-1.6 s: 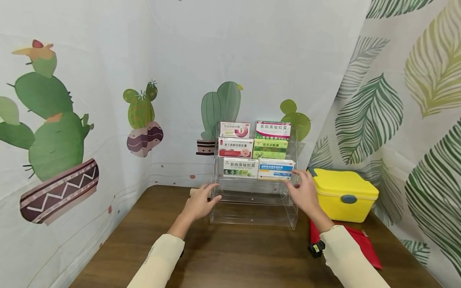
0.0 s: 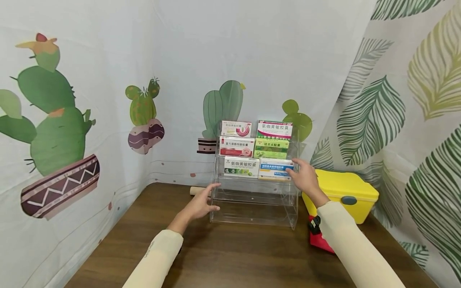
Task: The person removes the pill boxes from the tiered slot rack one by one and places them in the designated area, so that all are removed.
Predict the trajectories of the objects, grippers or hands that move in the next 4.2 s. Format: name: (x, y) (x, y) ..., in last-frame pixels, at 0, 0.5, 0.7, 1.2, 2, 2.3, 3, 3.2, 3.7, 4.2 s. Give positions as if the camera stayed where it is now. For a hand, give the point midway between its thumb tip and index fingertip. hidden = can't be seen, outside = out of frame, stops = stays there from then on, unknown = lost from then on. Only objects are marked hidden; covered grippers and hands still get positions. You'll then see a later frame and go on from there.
blue and white pill box: (277, 170) (277, 170) (277, 170) (275, 169) (274, 169) (275, 168) (275, 166) (277, 165) (279, 159) (279, 158)
right hand: (292, 165) (289, 164) (289, 163) (289, 163) (288, 162) (288, 161) (290, 157) (291, 156) (295, 152) (297, 151)

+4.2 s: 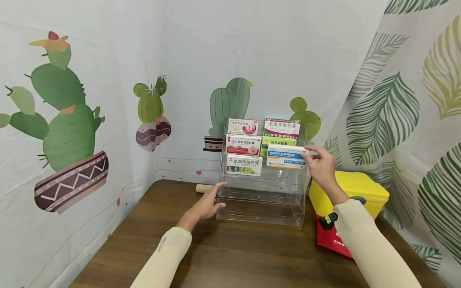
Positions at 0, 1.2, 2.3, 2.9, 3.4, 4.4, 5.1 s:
blue and white pill box: (286, 157) (288, 175) (289, 194) (290, 203) (289, 211) (287, 225) (288, 230)
right hand: (305, 150) (308, 168) (308, 186) (309, 194) (308, 202) (304, 214) (304, 220)

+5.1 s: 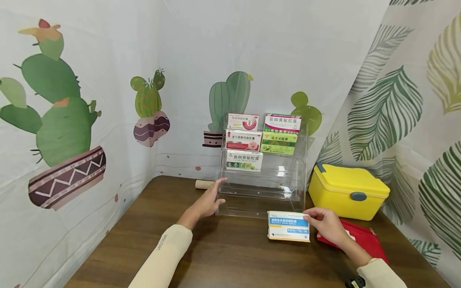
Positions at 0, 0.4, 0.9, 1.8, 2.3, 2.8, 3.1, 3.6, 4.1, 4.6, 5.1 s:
blue and white pill box: (289, 226) (288, 228) (287, 230) (284, 232) stops
right hand: (304, 216) (304, 218) (303, 221) (299, 224) (297, 227) (298, 227) (299, 227) (297, 231) (298, 228) (296, 214) (289, 203)

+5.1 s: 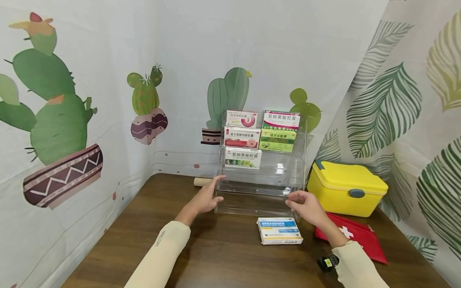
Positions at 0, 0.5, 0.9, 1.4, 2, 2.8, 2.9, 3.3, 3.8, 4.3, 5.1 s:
right hand: (288, 201) (280, 190) (275, 183) (270, 171) (265, 163) (260, 156) (260, 155) (258, 154) (257, 155) (258, 156) (264, 149)

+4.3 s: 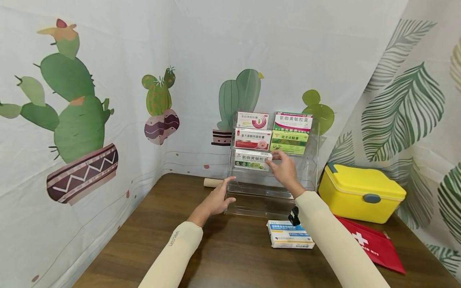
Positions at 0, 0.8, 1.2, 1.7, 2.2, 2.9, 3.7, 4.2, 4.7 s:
white and green pill box: (253, 160) (258, 153) (258, 153) (264, 154) (271, 158) (270, 168) (266, 182) (264, 193) (261, 203)
right hand: (269, 158) (275, 151) (276, 151) (283, 151) (292, 156) (292, 167) (288, 177) (286, 187) (281, 198)

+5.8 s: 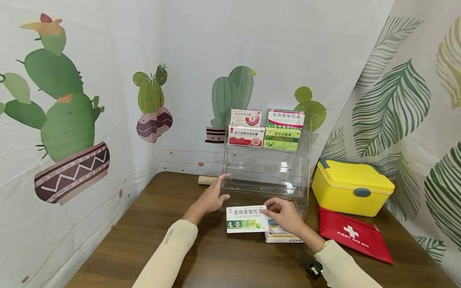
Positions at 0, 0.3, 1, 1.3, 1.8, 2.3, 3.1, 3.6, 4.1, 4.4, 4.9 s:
right hand: (264, 210) (262, 212) (260, 213) (260, 214) (260, 216) (261, 215) (263, 215) (263, 215) (264, 220) (263, 222) (259, 225)

